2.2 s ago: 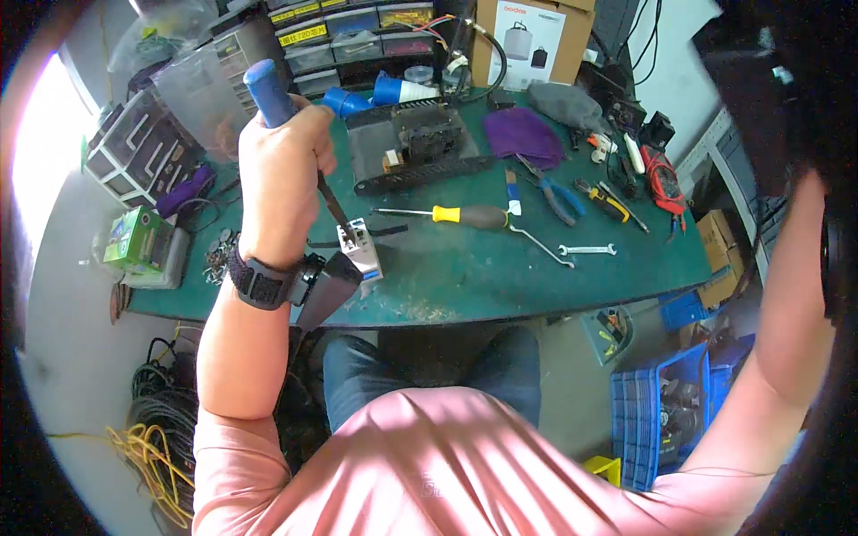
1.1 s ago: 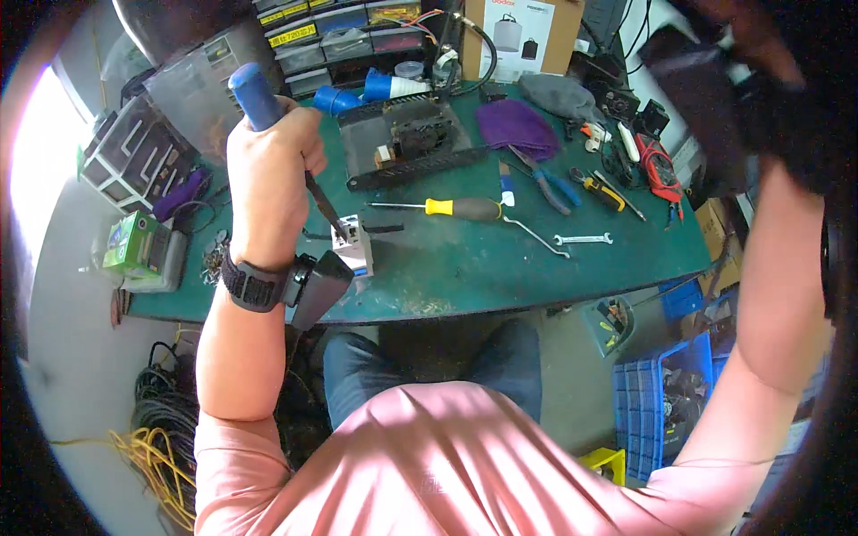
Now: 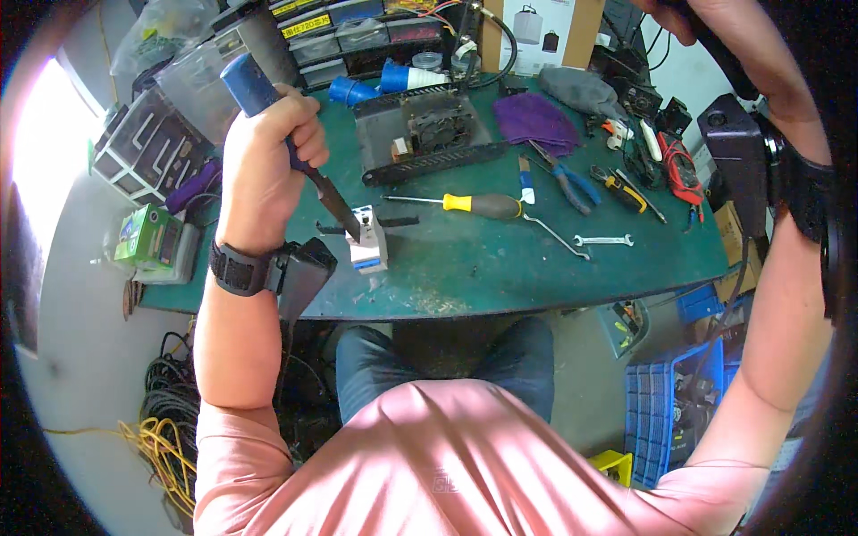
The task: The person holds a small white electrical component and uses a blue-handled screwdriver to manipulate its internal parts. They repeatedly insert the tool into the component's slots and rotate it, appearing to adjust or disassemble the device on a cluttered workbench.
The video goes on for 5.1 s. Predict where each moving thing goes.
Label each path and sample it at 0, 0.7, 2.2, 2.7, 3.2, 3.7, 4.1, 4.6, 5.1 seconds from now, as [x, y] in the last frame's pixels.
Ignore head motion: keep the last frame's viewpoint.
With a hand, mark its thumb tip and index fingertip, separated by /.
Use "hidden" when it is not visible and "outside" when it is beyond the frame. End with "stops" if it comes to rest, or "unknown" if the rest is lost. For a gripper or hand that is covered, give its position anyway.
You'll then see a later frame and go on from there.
blue-handled chisel: [292, 147] [289, 151] [305, 157] [311, 157] [308, 164] [311, 169] [307, 177] [303, 166] [314, 174]
black rubber mallet: [711, 47] [695, 49] hidden hidden [206, 45] [771, 94] [197, 54] [643, 59] [590, 101]
left hand: [308, 103]/[299, 107] [294, 95]/[286, 109] [327, 115]/[314, 127] [333, 121]/[325, 133] [325, 124]/[316, 139] [329, 134]/[321, 140] [328, 139]/[317, 151] [313, 108]/[305, 119] [334, 118]/[316, 132]
right hand: outside outside outside outside outside outside/[593, 21] [575, 51]/[587, 61] [626, 22]/[623, 33] [645, 147]/[660, 142]

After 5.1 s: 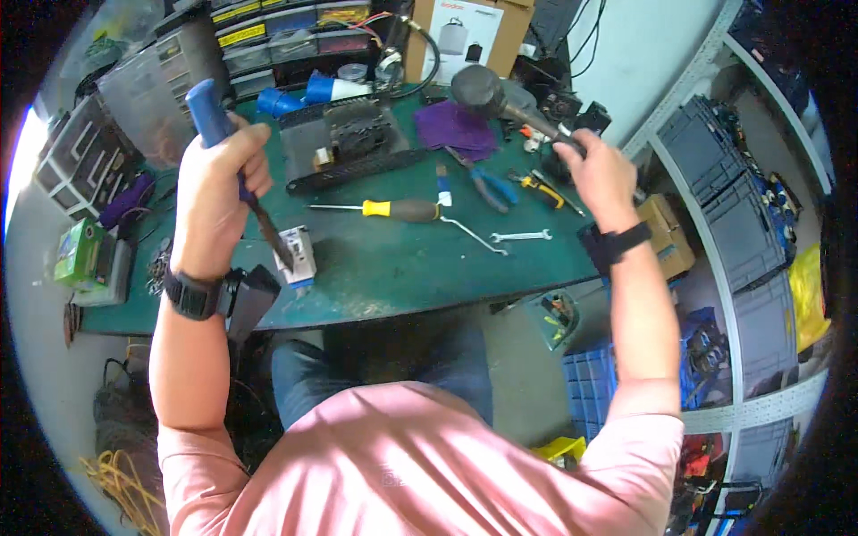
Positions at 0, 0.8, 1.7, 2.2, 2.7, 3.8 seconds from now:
blue-handled chisel: [243, 181] [246, 221] [353, 289] [400, 318] [394, 309] [349, 139]
white circuit breaker on black bracket: [296, 257] [292, 266] [304, 268] [326, 282] [321, 275] [309, 237]
black rubber mallet: [507, 107] [502, 128] [491, 142] stops
left hand: [263, 126]/[246, 141] [289, 192]/[273, 208] [304, 318]/[273, 250] [321, 318]/[295, 241] [324, 298]/[300, 235] [294, 287]/[271, 239]
right hand: [560, 146]/[575, 141] [506, 149]/[515, 133] [370, 336]/[375, 272] [422, 365]/[432, 326] [407, 358]/[413, 328] [348, 81]/[354, 105]

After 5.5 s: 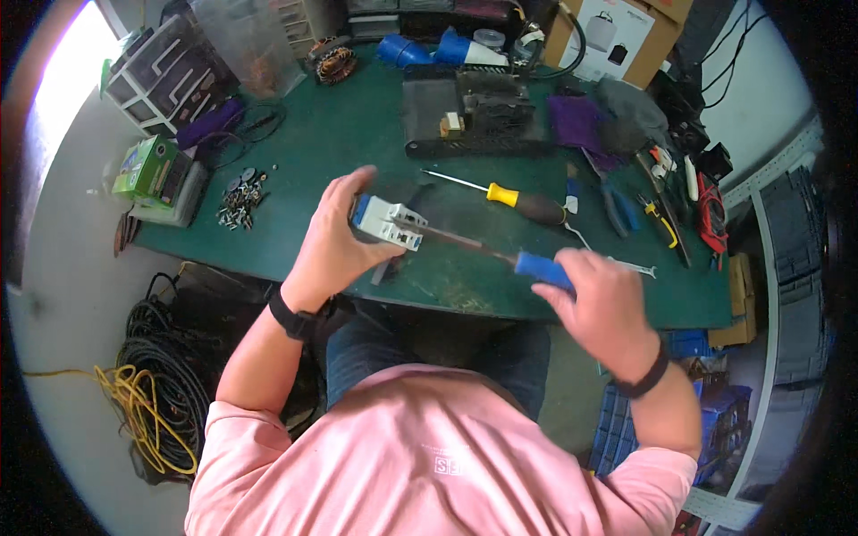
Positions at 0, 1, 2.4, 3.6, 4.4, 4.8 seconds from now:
blue-handled chisel: [509, 259] [459, 348] [457, 209] [517, 310] [545, 330] [582, 280]
white circuit breaker on black bracket: [389, 222] [384, 230] [371, 195] [399, 230] [409, 238] [406, 231]
left hand: [396, 249]/[374, 174] [397, 268]/[367, 193] [389, 212]/[347, 158] [412, 272]/[374, 184] [410, 271]/[399, 206] [415, 270]/[384, 194]
right hand: [539, 289]/[566, 273] [476, 413]/[485, 347] [501, 256]/[507, 228] [542, 350]/[546, 314] [569, 370]/[571, 338] [627, 334]/[628, 292]

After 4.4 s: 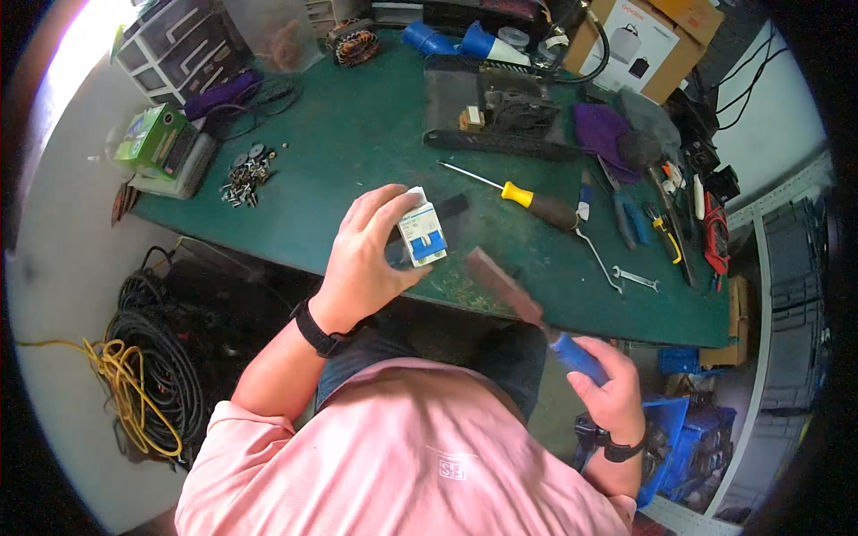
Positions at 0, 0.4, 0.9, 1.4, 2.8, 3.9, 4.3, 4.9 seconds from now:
blue-handled chisel: [548, 334] [592, 287] [587, 290] [537, 146] [420, 118] [463, 191] [633, 287] [616, 314]
white circuit breaker on black bracket: [421, 229] [418, 221] [417, 221] [421, 221] [430, 221] [437, 230] [453, 250] [454, 272]
left hand: [418, 263]/[415, 196] [422, 262]/[398, 182] [422, 252]/[402, 187] [419, 265]/[389, 184] [425, 252]/[407, 197] [435, 268]/[405, 196] [438, 288]/[429, 224] [434, 300]/[422, 242]
right hand: [569, 376]/[574, 343] [632, 345]/[636, 302] [632, 344]/[641, 305] [628, 153]/[636, 108] [422, 45]/[463, 26] [532, 190]/[581, 126] [712, 340]/[740, 300] [675, 349]/[696, 323]

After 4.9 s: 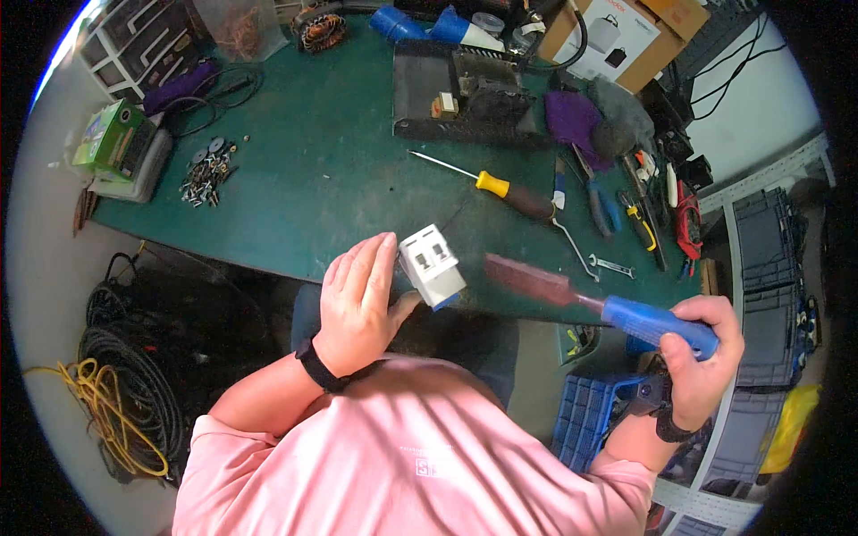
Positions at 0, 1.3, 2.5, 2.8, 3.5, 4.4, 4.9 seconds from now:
blue-handled chisel: [601, 307] [588, 207] [602, 250] [621, 252] [625, 262] [656, 198] [524, 143]
white circuit breaker on black bracket: [430, 267] [430, 275] [420, 252] [415, 244] [270, 195] [435, 223] [421, 224]
left hand: [409, 296]/[397, 239] [386, 269]/[384, 263] [396, 272]/[382, 219] [419, 253]/[400, 195] [251, 183]/[310, 172] [438, 234]/[425, 184] [427, 236]/[411, 182]
right hand: [661, 341]/[680, 315] [687, 176]/[697, 148] [659, 238]/[673, 205] [681, 247]/[690, 213] [707, 282]/[715, 265] [746, 157]/[740, 144] [564, 61]/[610, 60]

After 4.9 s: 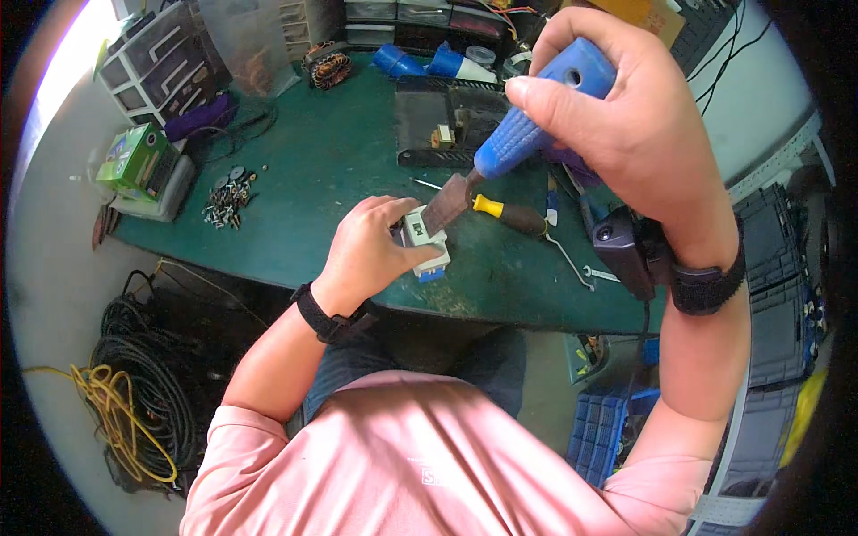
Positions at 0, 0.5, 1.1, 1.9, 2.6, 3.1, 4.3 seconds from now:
blue-handled chisel: [488, 161] [449, 146] [430, 136] [433, 146] [395, 130] [409, 140] [427, 145]
left hand: [430, 254]/[414, 206] [427, 238]/[410, 158] [492, 80]/[468, 105] [470, 66]/[440, 104] [421, 25]/[394, 78] [444, 58]/[420, 89] [467, 73]/[440, 112]
right hand: [510, 96]/[554, 87] [454, 89]/[474, 73] [516, 51]/[539, 78] [620, 211]/[629, 209] [628, 229]/[639, 225] [627, 232]/[638, 227] [627, 221]/[636, 210]

